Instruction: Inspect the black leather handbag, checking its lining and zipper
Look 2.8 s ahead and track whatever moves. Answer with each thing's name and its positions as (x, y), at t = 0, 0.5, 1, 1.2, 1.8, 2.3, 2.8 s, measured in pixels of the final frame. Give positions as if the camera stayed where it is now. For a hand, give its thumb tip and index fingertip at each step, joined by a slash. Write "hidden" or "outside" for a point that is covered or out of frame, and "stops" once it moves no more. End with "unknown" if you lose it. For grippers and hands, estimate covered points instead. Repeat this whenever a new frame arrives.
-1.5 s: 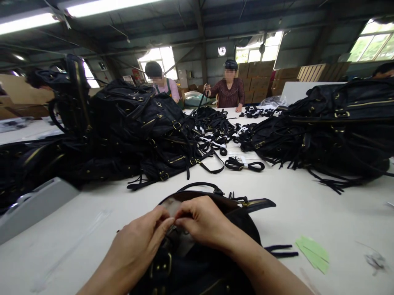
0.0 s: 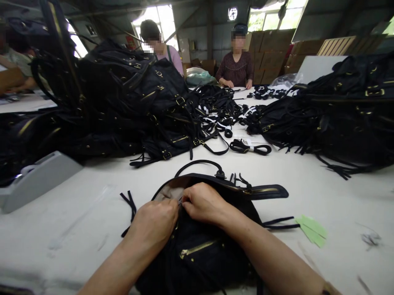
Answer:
left hand: (172, 207)/(171, 216) (176, 194)/(169, 207) (177, 200)/(173, 208) (177, 200)/(173, 207) (178, 205)/(175, 206) (179, 205)/(175, 206) (176, 201)/(173, 197)

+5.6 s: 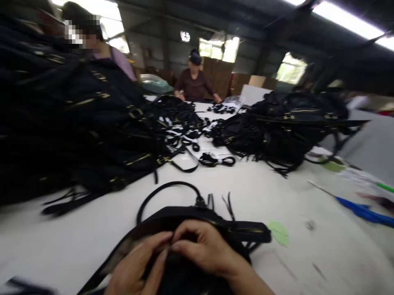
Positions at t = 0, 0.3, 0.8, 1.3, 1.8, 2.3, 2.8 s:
black leather handbag with gold zippers: (182, 264) (169, 286) (166, 282) stops
left hand: (168, 253)/(173, 237) (162, 252)/(171, 242) (159, 254)/(165, 261) (158, 256)/(163, 266) (159, 257)/(162, 271) (159, 261)/(162, 275) (159, 259)/(163, 267)
right hand: (167, 248)/(166, 247) (173, 253)/(174, 257) (173, 247)/(174, 250) (170, 252)/(171, 255) (175, 250)/(171, 261) (170, 255)/(171, 263) (172, 252)/(170, 256)

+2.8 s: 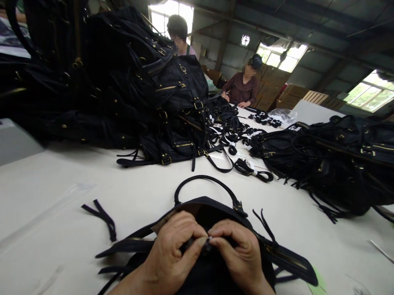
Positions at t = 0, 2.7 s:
black leather handbag with gold zippers: (206, 261) (217, 206)
left hand: (204, 236)/(206, 245) (143, 250)/(139, 246)
right hand: (211, 236)/(211, 239) (274, 237)/(269, 225)

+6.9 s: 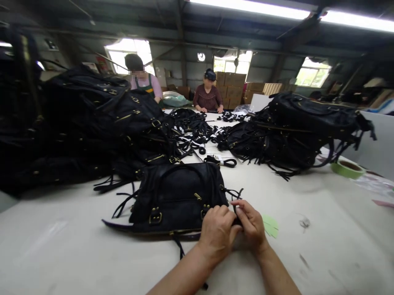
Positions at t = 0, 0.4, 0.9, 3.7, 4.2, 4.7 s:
black leather handbag with gold zippers: (179, 197) (177, 197) (178, 197) hidden (214, 169) (179, 194)
left hand: (235, 227)/(234, 222) (222, 230)/(225, 233) (204, 234)/(206, 243) unknown
right hand: (238, 209)/(231, 205) (242, 204)/(241, 191) (239, 203)/(237, 193) unknown

